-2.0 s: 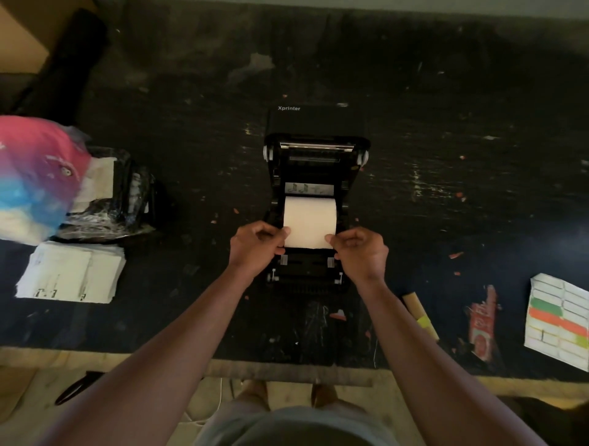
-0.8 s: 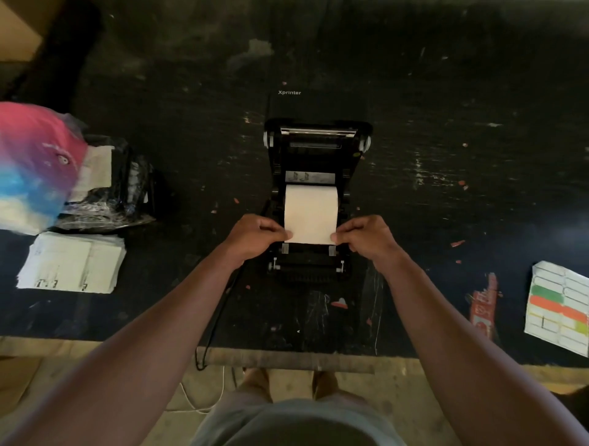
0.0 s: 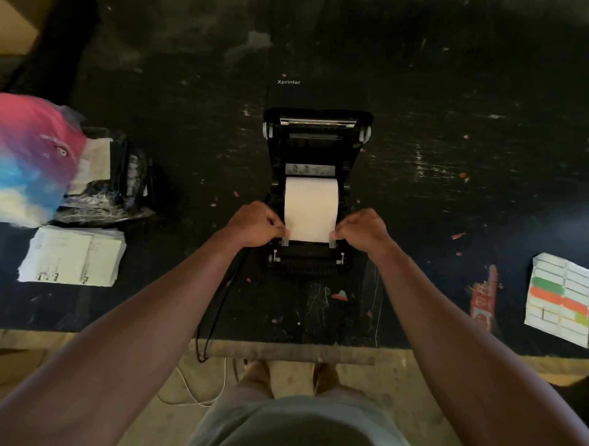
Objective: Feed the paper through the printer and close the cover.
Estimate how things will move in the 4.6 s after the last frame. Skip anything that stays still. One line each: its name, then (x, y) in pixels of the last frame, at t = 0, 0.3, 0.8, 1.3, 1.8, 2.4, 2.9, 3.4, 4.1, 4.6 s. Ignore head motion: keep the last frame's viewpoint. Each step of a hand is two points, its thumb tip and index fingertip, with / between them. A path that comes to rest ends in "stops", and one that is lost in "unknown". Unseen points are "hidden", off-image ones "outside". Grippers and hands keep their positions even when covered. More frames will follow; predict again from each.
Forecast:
left hand: (288, 232)/(285, 231) (288, 231)/(286, 229) (290, 230)/(285, 228) (289, 233)/(279, 227) (290, 234)/(279, 228) (286, 228)/(281, 229) (292, 255)/(297, 242) (295, 252)/(302, 245) (301, 256)/(296, 249) (301, 266)/(295, 258)
right hand: (332, 234)/(336, 235) (330, 235)/(337, 235) (334, 230)/(338, 232) (338, 232)/(345, 230) (299, 273)/(307, 241) (300, 280)/(306, 255) (322, 254)/(316, 253) (322, 253)/(319, 252) (322, 254)/(320, 252) (321, 266)/(318, 257)

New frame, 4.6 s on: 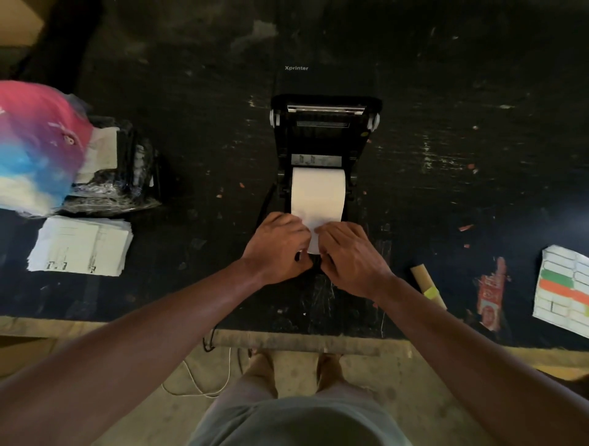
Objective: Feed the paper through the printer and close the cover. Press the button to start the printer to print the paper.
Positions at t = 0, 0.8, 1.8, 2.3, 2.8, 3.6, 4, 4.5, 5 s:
white label paper roll: (318, 204) (315, 227) (314, 385) stops
black printer cover: (325, 103) (325, 103) (320, 199) (318, 209) stops
left hand: (307, 256)/(301, 248) (294, 246)/(294, 238) (275, 240)/(268, 206) (278, 256)/(268, 224) stops
right hand: (327, 256)/(324, 247) (334, 250)/(334, 244) (361, 243)/(371, 228) (358, 258)/(368, 241) stops

